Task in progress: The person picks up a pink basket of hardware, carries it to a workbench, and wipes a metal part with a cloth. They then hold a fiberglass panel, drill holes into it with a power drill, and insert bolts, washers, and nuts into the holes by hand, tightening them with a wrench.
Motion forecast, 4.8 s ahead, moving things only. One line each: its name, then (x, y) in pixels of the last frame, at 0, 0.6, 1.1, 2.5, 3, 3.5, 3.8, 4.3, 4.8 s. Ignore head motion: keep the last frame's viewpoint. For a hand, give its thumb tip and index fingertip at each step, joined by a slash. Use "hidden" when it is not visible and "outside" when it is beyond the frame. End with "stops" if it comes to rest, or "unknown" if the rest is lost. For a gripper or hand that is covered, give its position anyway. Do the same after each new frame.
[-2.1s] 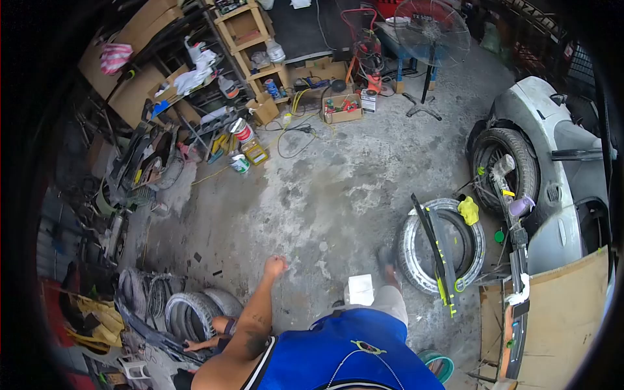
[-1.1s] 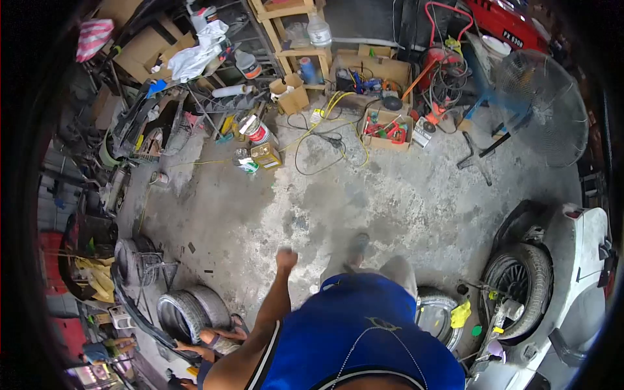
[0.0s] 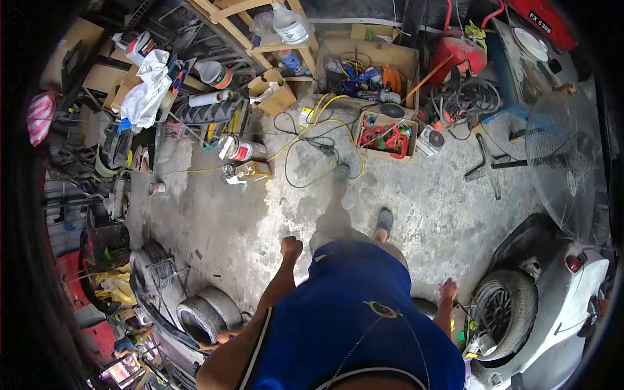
cordless power drill: hidden hidden hidden (379, 62) (396, 30) (321, 12) (295, 29) (212, 116) (240, 201)
left hand: (297, 241)/(297, 244) (250, 157)/(248, 163) (258, 218)/(256, 228) (260, 191)/(259, 201) (262, 200)/(264, 209) (285, 36)/(303, 42) (276, 11)/(288, 10) (219, 118)/(222, 125) (256, 190)/(259, 199)
right hand: (448, 275)/(444, 280) (412, 225)/(414, 226) (378, 83)/(381, 84) (372, 62)/(389, 59) (393, 32)/(401, 22) (320, 19)/(320, 1) (300, 37)/(299, 17) outside outside

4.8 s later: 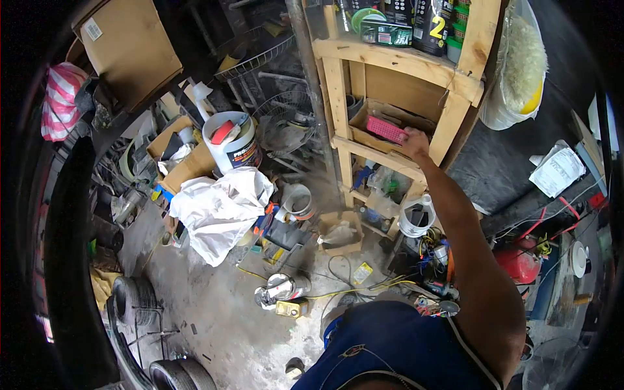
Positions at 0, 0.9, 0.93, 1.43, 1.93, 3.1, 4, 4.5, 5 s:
cordless power drill: (294, 369) (307, 233) (309, 233) (297, 263) (270, 271) outside hidden hidden hidden
pink plastic basket of hardware: (387, 130) (378, 241) (379, 243) (338, 267) (322, 283) outside outside hidden outside
large scissors with dark handles: hidden (382, 217) (382, 217) (360, 243) (407, 130) hidden hidden hidden hidden
left hand: (315, 366)/(315, 374) (315, 249)/(331, 237) (319, 251)/(333, 239) (312, 283)/(319, 276) (280, 291)/(284, 286) outside unknown
right hand: (400, 131)/(404, 129) (406, 268)/(401, 262) (405, 270)/(400, 264) (374, 261)/(379, 240) (419, 122)/(424, 124) outside outside outside outside

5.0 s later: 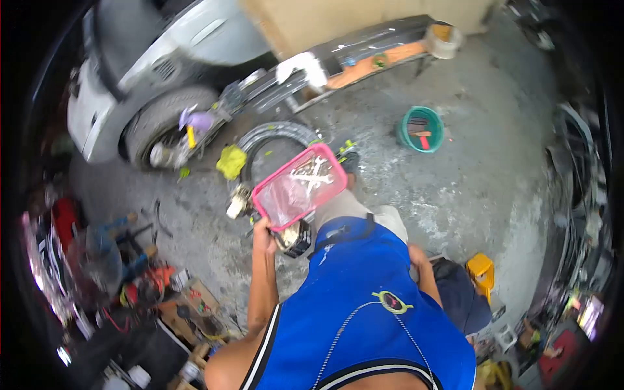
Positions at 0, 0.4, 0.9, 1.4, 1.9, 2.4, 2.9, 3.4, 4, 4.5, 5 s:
cordless power drill: (255, 214) (294, 161) (435, 116) (538, 149) (559, 163) (577, 178) (584, 181) (592, 190) (586, 205) (557, 209) (547, 213)
pink plastic basket of hardware: (299, 187) (359, 169) (456, 160) (530, 177) (554, 188) (567, 194) (575, 193) (591, 206) (574, 234) (547, 239) (543, 230)
left hand: (268, 219)/(273, 211) (308, 181)/(316, 167) (419, 139)/(423, 130) (525, 154)/(521, 158) (551, 168)/(549, 169) (571, 178)/(569, 180) (578, 181)/(575, 181) (588, 193)/(588, 193) (582, 207)/(580, 204) (553, 210)/(552, 208) (544, 216)/(543, 215)
right hand: (401, 242)/(401, 245) (443, 226)/(443, 225) (452, 232)/(446, 236) (455, 272)/(456, 271) (501, 251)/(502, 249) (556, 261)/(555, 259) (589, 240)/(590, 238) (584, 214)/(583, 213) (566, 241)/(565, 241) (539, 244)/(538, 244) (533, 235)/(531, 235)

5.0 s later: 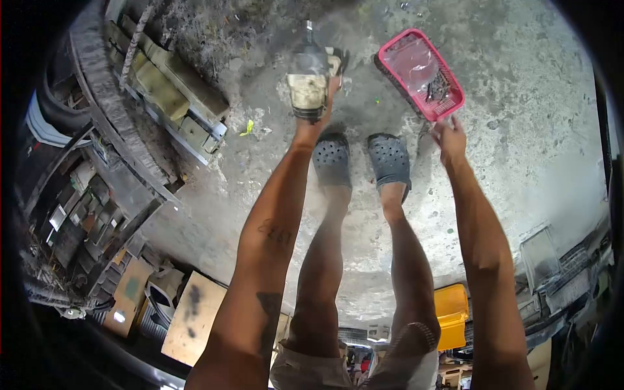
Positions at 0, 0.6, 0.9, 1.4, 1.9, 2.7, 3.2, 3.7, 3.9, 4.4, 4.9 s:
cordless power drill: (311, 83) (327, 71) stops
left hand: (337, 81)/(332, 71) (228, 297)/(232, 292) (157, 327)/(165, 320) unknown
right hand: (440, 119)/(441, 115) (562, 356)/(581, 328) unknown

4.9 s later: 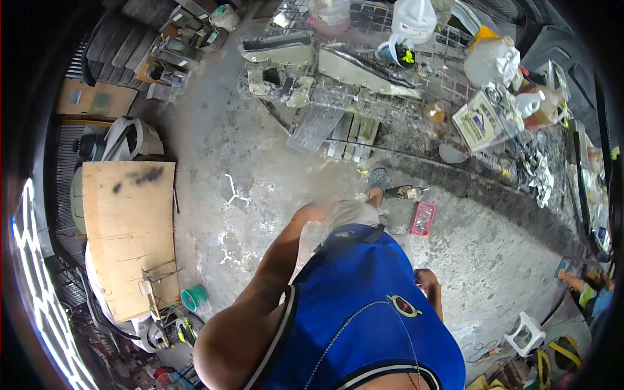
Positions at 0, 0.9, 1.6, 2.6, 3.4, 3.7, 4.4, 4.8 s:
long fiberglass mold panel with carbon lining: (369, 72) (369, 72) (369, 72) (369, 72) (369, 72) (361, 80) (368, 211) (369, 203)
left hand: (328, 215)/(329, 214) (263, 246)/(267, 246) (226, 193)/(228, 193) (254, 189)/(258, 191) (275, 259)/(276, 263) (267, 252)/(269, 254) (278, 159)/(273, 157) (315, 89)/(293, 80)
right hand: (415, 273)/(410, 274) (364, 279)/(362, 279) (338, 254)/(337, 254) (381, 223)/(375, 226) (391, 84)/(383, 85) (393, 102)/(385, 102) (377, 225)/(376, 227) (364, 207)/(368, 213)

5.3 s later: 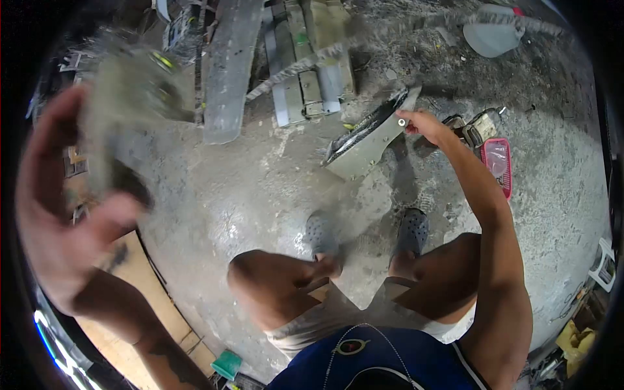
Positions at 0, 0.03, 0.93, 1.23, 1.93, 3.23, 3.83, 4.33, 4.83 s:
cordless power drill: (476, 130) (476, 130) (467, 140) (467, 142) (444, 195) (426, 195) (427, 190) (433, 185) (412, 198)
long fiberglass mold panel with carbon lining: (371, 135) (371, 135) (379, 139) (379, 139) (380, 146) (371, 160) stops
small fiberglass mold piece: (135, 112) (183, 132) (323, 168) (330, 172) (320, 188) stops
left hand: (139, 195)/(104, 84) (194, 212)/(146, 95) (327, 185)/(315, 161) (339, 170)/(325, 148) (367, 168)/(361, 161) (346, 170)/(352, 149) (345, 160)/(348, 153) (345, 157)/(350, 148) (348, 158)/(351, 148)
right hand: (395, 109)/(399, 119) (397, 106)/(400, 117) (459, 132)/(467, 125) (459, 127)/(463, 125) (441, 197)/(440, 184) (427, 197)/(429, 186) (429, 188)/(434, 182) (434, 183)/(440, 179) (422, 200)/(424, 172)

